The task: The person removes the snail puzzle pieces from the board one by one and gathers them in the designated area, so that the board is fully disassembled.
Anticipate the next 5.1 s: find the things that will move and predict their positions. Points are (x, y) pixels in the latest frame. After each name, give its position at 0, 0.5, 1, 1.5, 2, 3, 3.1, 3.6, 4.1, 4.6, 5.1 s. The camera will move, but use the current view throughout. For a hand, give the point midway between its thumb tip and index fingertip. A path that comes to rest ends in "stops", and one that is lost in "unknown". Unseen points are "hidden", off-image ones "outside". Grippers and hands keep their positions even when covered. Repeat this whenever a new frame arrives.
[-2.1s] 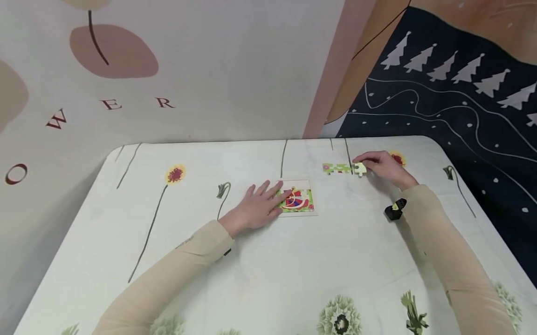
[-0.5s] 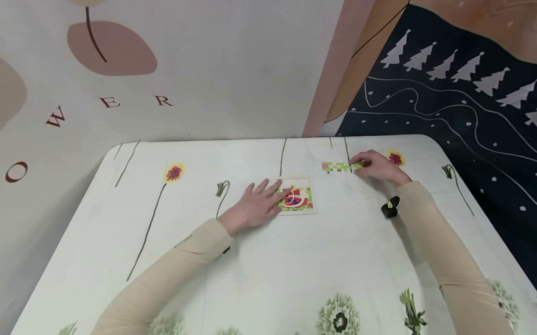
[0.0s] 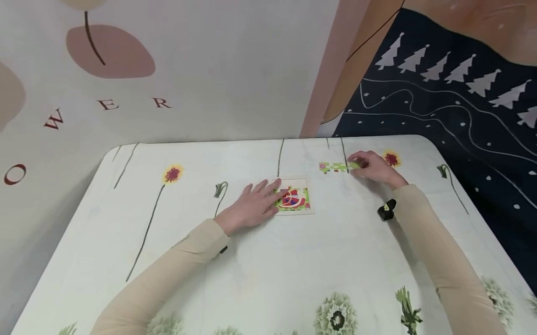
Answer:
green and red edge puzzle piece: (280, 194) (280, 194) (280, 194) (280, 194) (280, 195) (280, 195) (279, 195) (280, 193) (282, 192) (289, 188) (297, 188)
right hand: (343, 166) (326, 173) (296, 188) (277, 190) (277, 192) (271, 191) (270, 192) (271, 190) (271, 187) (279, 181) (289, 182)

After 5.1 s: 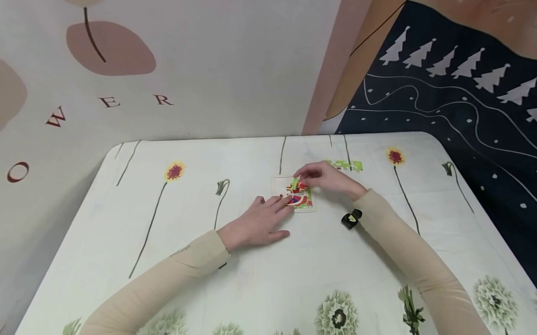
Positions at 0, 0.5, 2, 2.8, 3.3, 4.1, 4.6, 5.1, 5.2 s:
green and red edge puzzle piece: (299, 185) (313, 185) (330, 179) stops
right hand: (291, 179) (306, 178) (322, 173) (325, 174) (326, 173) (315, 173) (294, 180) (287, 186) (286, 187)

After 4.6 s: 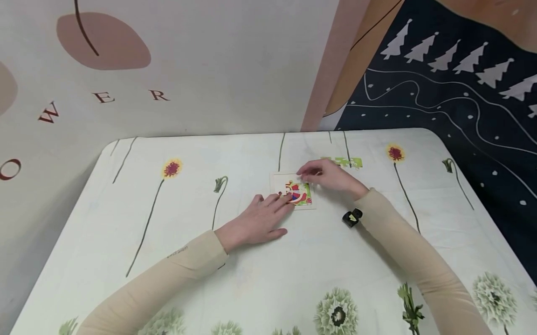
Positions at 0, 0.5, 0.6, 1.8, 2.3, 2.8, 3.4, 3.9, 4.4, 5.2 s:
right hand: (294, 177) (286, 183) (286, 185) (283, 187) (282, 186) (284, 183) (284, 184) (286, 185) (289, 184) (289, 181)

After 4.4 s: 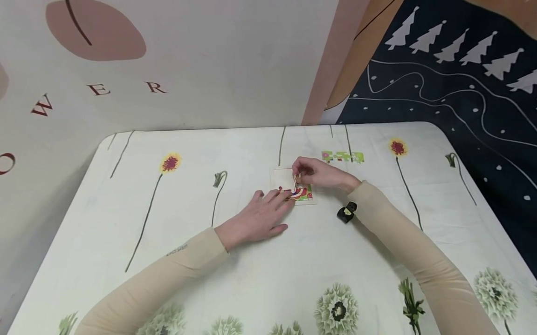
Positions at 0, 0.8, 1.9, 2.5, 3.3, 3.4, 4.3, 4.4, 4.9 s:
snail shell center puzzle piece: (298, 181) (296, 181) (315, 175) (334, 174) (349, 172) stops
right hand: (289, 178) (289, 176) (310, 171) (327, 168) (343, 164) stops

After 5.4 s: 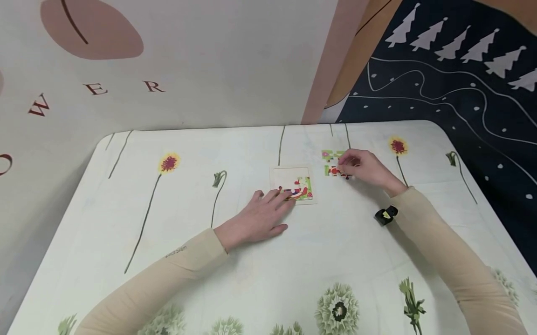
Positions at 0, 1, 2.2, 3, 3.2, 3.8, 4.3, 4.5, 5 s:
green and white edge puzzle piece: (305, 182) (304, 183) (304, 182) (306, 177) (309, 176) (324, 174) (341, 171) (347, 169) (359, 167)
right hand: (333, 166) (296, 180) (298, 177) (303, 171) (305, 169) (322, 169) (338, 164) (343, 163) (356, 160)

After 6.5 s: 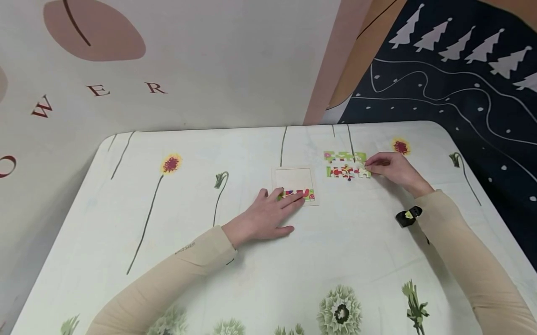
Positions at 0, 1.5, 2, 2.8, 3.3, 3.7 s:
left hand: (293, 214) (276, 215) (278, 215) stops
right hand: (359, 166) (313, 184) (303, 191) (303, 190) (302, 188) (305, 186)

